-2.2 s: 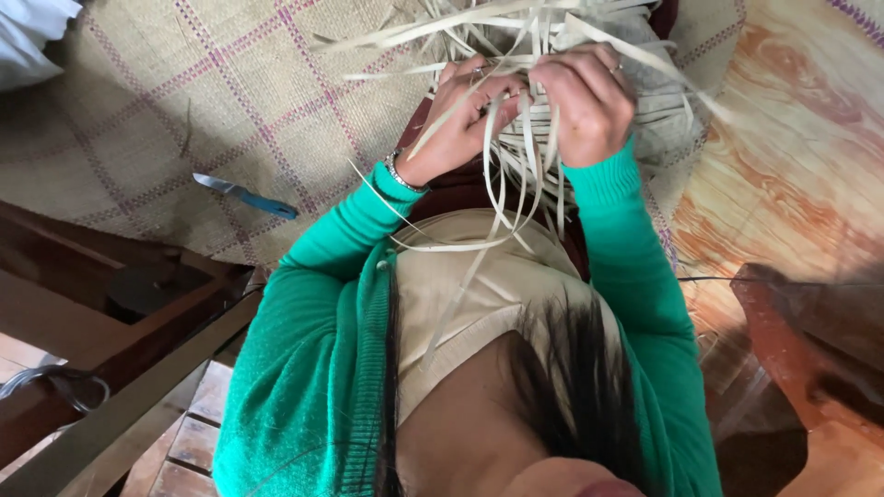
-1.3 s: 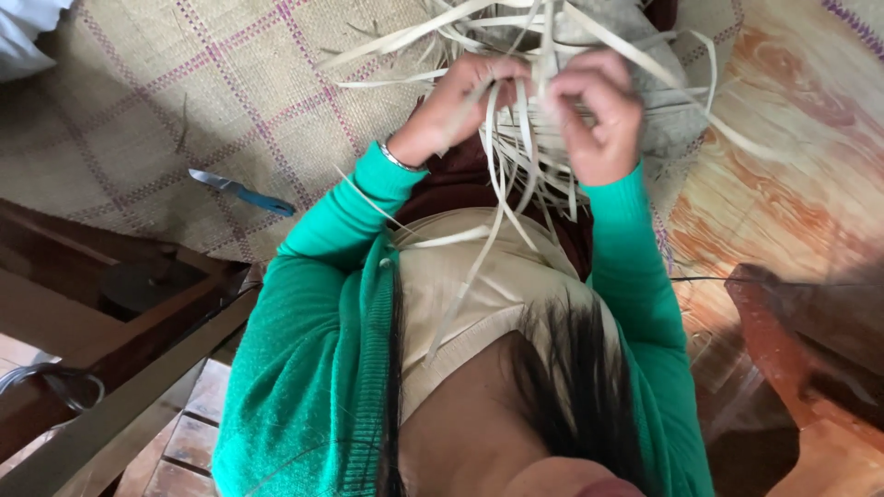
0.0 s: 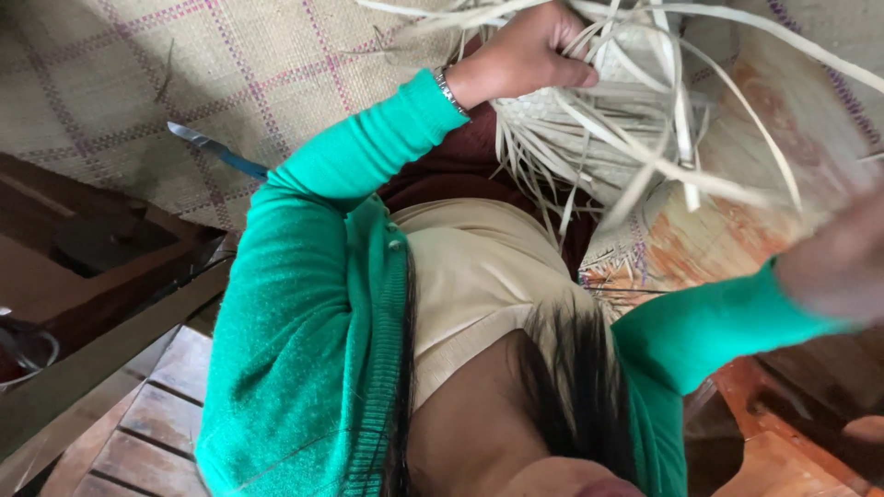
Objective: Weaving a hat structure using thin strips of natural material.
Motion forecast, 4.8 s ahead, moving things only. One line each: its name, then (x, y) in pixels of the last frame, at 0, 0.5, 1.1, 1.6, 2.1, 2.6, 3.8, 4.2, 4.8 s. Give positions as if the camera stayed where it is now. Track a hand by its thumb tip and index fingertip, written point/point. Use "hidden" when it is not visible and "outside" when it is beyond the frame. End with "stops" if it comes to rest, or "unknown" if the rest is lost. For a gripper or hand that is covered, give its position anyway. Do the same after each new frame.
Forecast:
partly woven straw hat with loose strips: (601, 104) (602, 98) (589, 88) (589, 91) (598, 96) (597, 86) (582, 93) (594, 101) (599, 97)
left hand: (587, 83)/(573, 80) (592, 79)/(566, 80) (561, 73)/(523, 89) (498, 99)/(507, 96) (517, 106)/(519, 94) (551, 91)/(539, 81) (563, 101)/(561, 88) (580, 114)/(579, 117) (572, 101)/(570, 86)
right hand: outside/(855, 207) (714, 227)/(746, 201) (550, 131)/(556, 131) (538, 133)/(545, 133) (526, 136)/(532, 137) (527, 126)/(539, 110) (619, 34)/(641, 1) outside (687, 62)/(669, 36)

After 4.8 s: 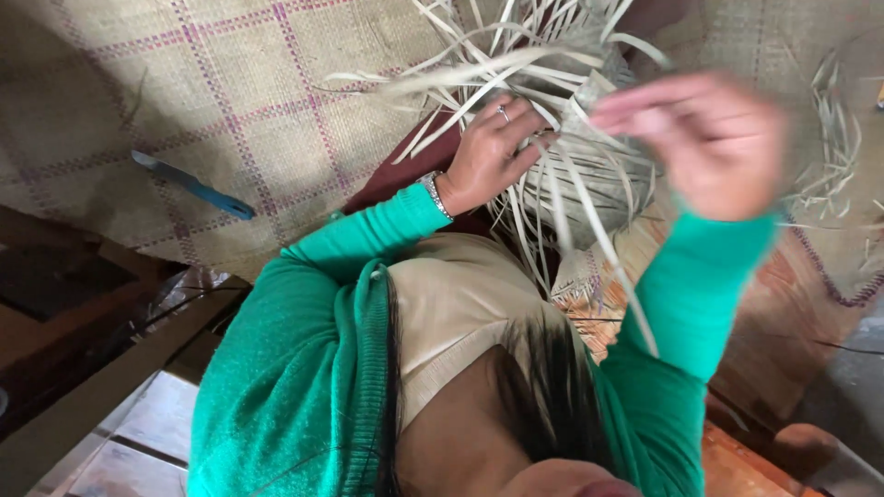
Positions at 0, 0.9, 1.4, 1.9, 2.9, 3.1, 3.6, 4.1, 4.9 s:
partly woven straw hat with loose strips: (569, 138) (580, 140) (572, 127) (558, 122) (547, 133) (534, 134) (542, 134) (536, 134) (530, 134)
left hand: (547, 140)/(544, 128) (564, 117)/(580, 55) (464, 69)/(461, 19) (493, 226)/(481, 233) (493, 132)/(481, 141) (524, 142)/(520, 144) (508, 142)/(497, 143) (500, 140)/(494, 144) (483, 154)/(496, 150)
right hand: (643, 111)/(629, 91) (472, 165)/(468, 155) (564, 153)/(573, 144) (541, 146)/(549, 146) (567, 171)/(617, 146) (558, 177)/(598, 150) (584, 220)/(596, 199) (491, 170)/(482, 166) (521, 163)/(516, 159)

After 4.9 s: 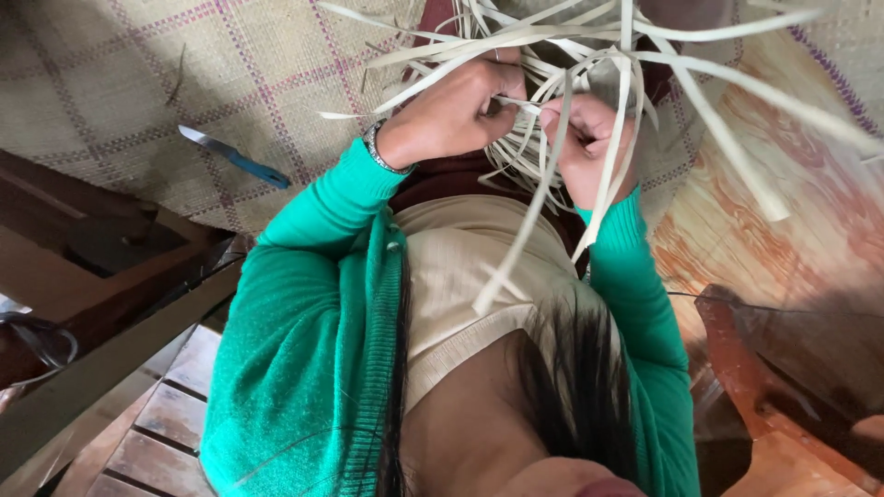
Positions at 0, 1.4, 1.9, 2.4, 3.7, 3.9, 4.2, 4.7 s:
left hand: (502, 116)/(517, 111) (500, 86)/(494, 92) (516, 93)/(518, 93) (520, 99)/(512, 109) (508, 84)/(513, 91) (511, 81)/(506, 87) (524, 91)/(511, 89) (505, 80)/(511, 86)
right hand: (551, 125)/(544, 120) (536, 114)/(537, 84) (527, 89)/(531, 67) (529, 78)/(529, 73) (510, 101)/(511, 97) (514, 108)/(516, 94) (545, 59)/(540, 55) (523, 99)/(526, 86)

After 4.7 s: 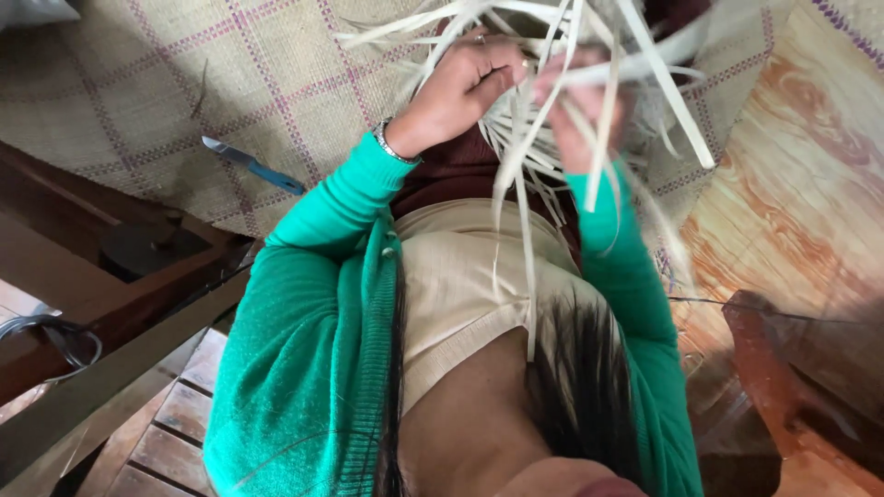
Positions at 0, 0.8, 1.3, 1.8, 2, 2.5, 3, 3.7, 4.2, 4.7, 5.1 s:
partly woven straw hat with loose strips: (559, 83) (570, 70) (572, 69) (574, 66) (564, 63) (563, 65) (559, 55) (574, 50) (609, 69) (586, 58) (573, 57)
left hand: (510, 78)/(517, 83) (516, 88)/(529, 79) (512, 88)/(515, 94) (527, 94)/(528, 78) (519, 83)/(512, 88) (523, 86)/(528, 65) (519, 89)/(529, 70) (537, 46)/(529, 43) (576, 45)/(578, 32) (503, 55)/(507, 53) (443, 3)/outside
right hand: (531, 96)/(534, 83) (540, 84)/(549, 54) (525, 134)/(525, 114) (540, 71)/(543, 63) (542, 70)/(557, 52) (543, 78)/(542, 56) (542, 82)/(542, 62) (545, 69)/(542, 54) (399, 107)/(390, 100) (493, 174)/(477, 137) (529, 147)/(522, 113)

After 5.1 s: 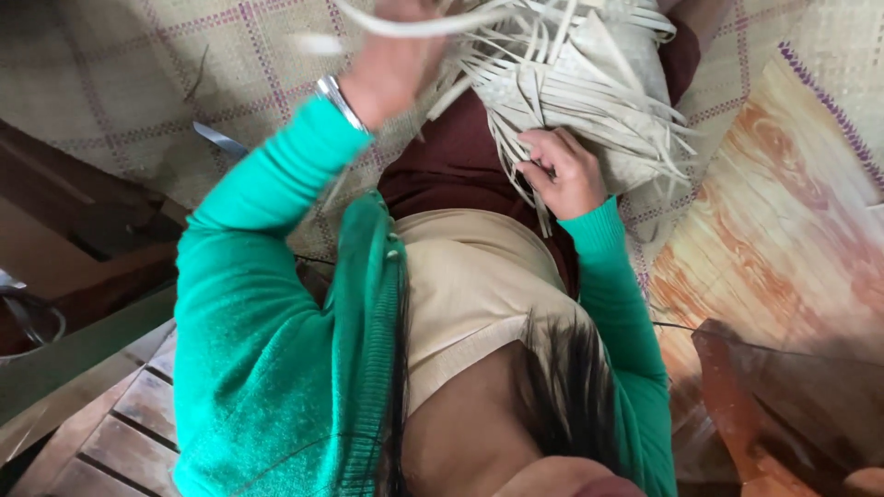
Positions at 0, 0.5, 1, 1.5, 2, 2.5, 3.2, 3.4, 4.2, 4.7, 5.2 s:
partly woven straw hat with loose strips: (573, 90) (580, 92) (587, 97) (586, 102) (602, 110) (605, 96) (612, 112) (609, 114) (602, 104) (589, 107) (582, 108)
left hand: (458, 27)/(476, 9) (507, 80)/(527, 54) (537, 93)/(536, 103) (528, 114)/(545, 99) (566, 106)/(578, 101) (568, 97)/(567, 98) (573, 107)/(574, 107) (575, 122)/(578, 108) (534, 90)/(536, 73) (498, 103)/(504, 93) (393, 45)/(394, 19)
right hand: (525, 169)/(522, 136) (544, 126)/(549, 113) (582, 105)/(582, 85) (539, 148)/(542, 127) (604, 115)/(604, 94) (611, 80)/(601, 68) (629, 110)/(603, 124) (592, 124)/(589, 116) (570, 104)/(559, 79) (572, 110)/(556, 95) (564, 94)/(567, 93)

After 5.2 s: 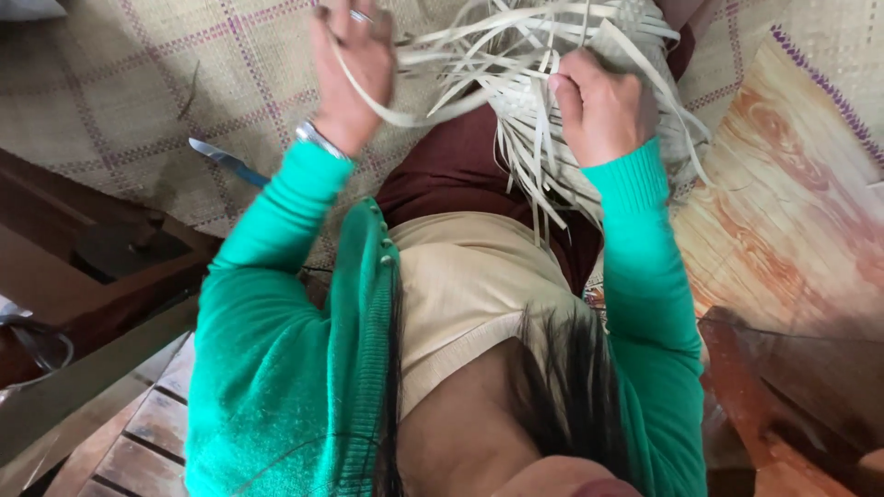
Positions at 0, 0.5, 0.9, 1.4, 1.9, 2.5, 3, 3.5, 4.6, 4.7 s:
partly woven straw hat with loose strips: (580, 97) (594, 97) (595, 93) (572, 90) (567, 85) (564, 84) (560, 85) (563, 89) (563, 97) (563, 97)
left hand: (384, 41)/(384, 13) (531, 85)/(543, 72) (542, 89)/(537, 89) (538, 82)/(536, 84) (529, 77)/(530, 79) (502, 79)/(517, 71) (500, 78)/(517, 71) (510, 90)/(512, 81) (522, 98)/(519, 98) (521, 95)/(517, 101)
right hand: (561, 83)/(564, 82) (555, 93)/(562, 89) (574, 97)/(593, 81) (606, 141)/(632, 113) (541, 107)/(545, 106) (571, 95)/(581, 92) (573, 93)/(575, 96) (540, 89)/(546, 96) (541, 90)/(553, 93) (546, 89)/(559, 90)

